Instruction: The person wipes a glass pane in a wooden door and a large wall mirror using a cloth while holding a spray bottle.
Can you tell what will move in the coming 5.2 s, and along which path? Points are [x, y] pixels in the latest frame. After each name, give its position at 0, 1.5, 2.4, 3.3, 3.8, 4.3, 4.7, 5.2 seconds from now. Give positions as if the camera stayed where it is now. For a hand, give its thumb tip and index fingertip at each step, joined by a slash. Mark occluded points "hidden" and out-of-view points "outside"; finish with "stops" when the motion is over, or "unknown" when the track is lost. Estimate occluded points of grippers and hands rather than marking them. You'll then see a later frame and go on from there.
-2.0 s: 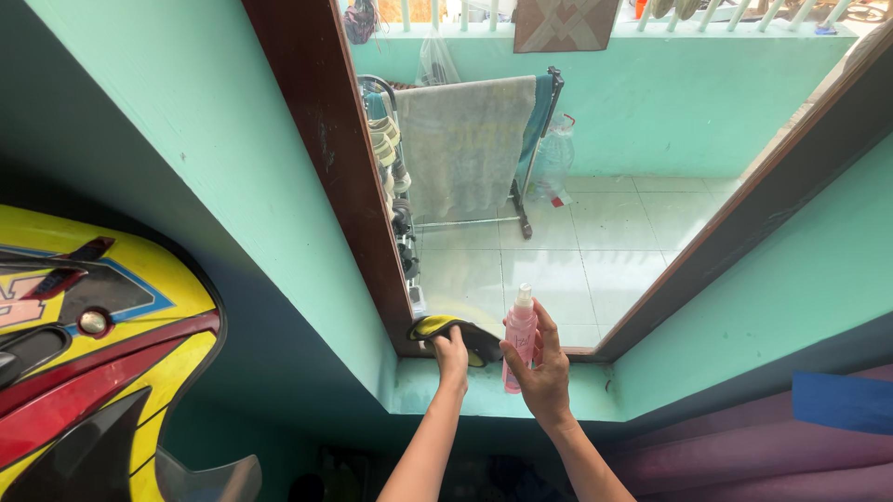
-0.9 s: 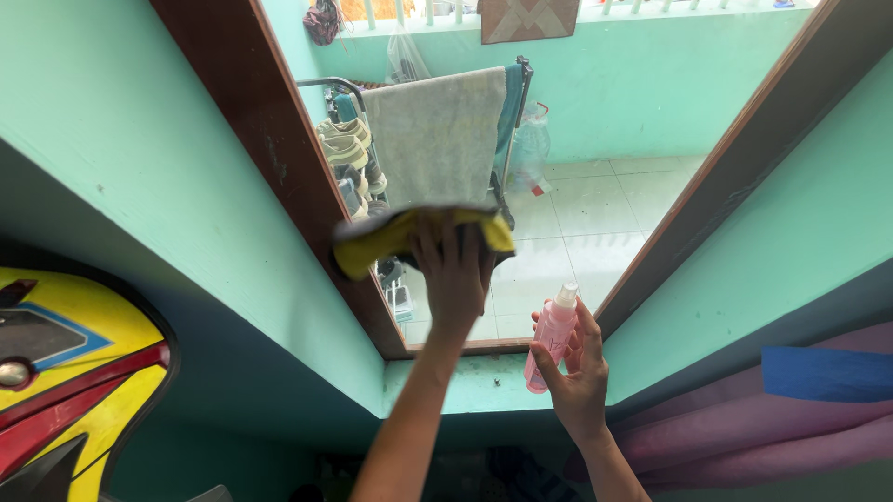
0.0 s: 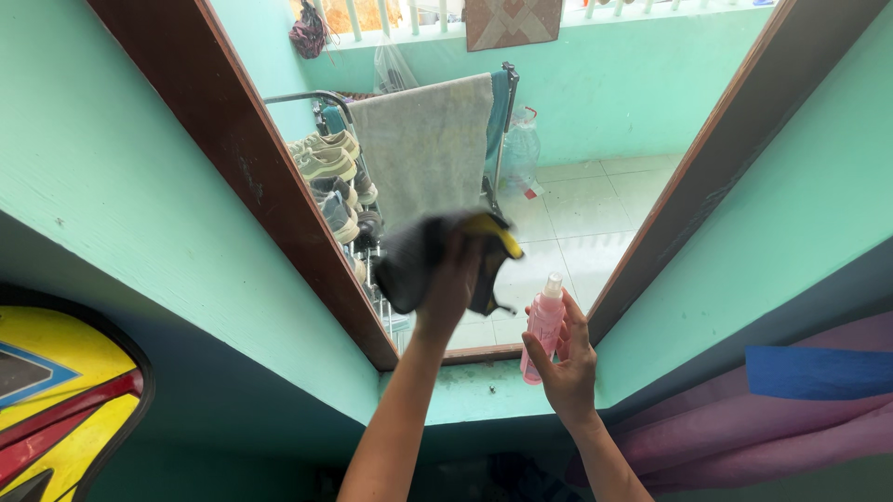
black and yellow cloth: [444, 261] [548, 260] [527, 313] [466, 249] [411, 298] [402, 265] [411, 325] [468, 324]
pink spray bottle: [543, 330] [594, 326] [608, 328] [550, 320] [518, 324] [505, 331] [517, 330] [548, 329]
left hand: [475, 263]/[477, 235] [537, 273]/[547, 254] [512, 313]/[529, 301] [477, 251]/[489, 224] [429, 296]/[437, 275] [423, 265]/[411, 240] [428, 333]/[432, 312] [471, 330]/[495, 316]
right hand: [525, 338]/[560, 292] [576, 332]/[619, 294] [590, 330]/[632, 295] [531, 323]/[569, 278] [499, 332]/[534, 284] [488, 339]/[522, 292] [498, 337]/[531, 291] [531, 334]/[567, 292]

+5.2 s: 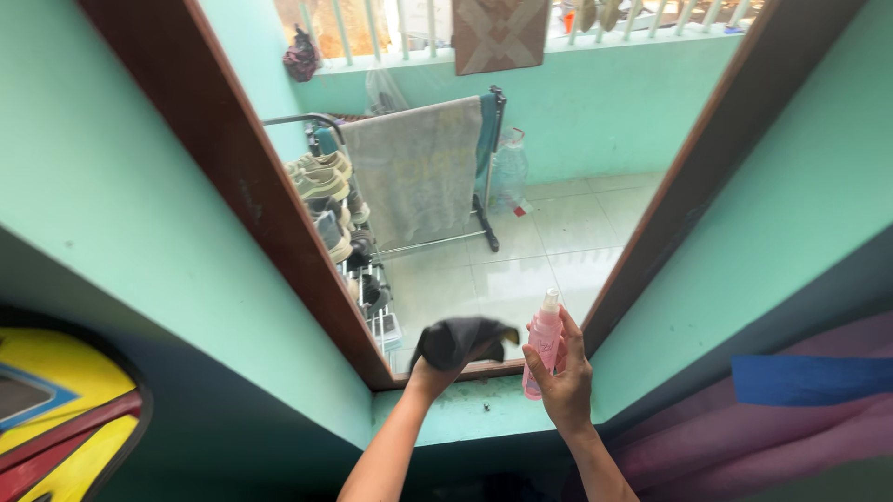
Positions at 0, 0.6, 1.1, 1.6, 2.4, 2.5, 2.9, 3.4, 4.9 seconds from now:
black and yellow cloth: [463, 342] [519, 329] [554, 292] [520, 350] [406, 327] [402, 321] [414, 358] [431, 320] [407, 336]
pink spray bottle: [543, 344] [587, 347] [618, 349] [623, 356] [580, 347] [572, 342] [540, 349] [536, 347] [469, 350]
left hand: [467, 347]/[490, 333] [528, 333]/[528, 313] [550, 310]/[572, 292] [511, 354]/[523, 345] [430, 334]/[414, 310] [427, 320]/[392, 297] [447, 363]/[421, 341] [461, 329]/[430, 304] [422, 346]/[433, 318]
right hand: [526, 349]/[560, 308] [571, 350]/[611, 312] [600, 350]/[644, 315] [606, 358]/[646, 321] [562, 348]/[600, 309] [553, 346]/[590, 306] [521, 351]/[552, 310] [520, 348]/[555, 307] [452, 361]/[472, 310]

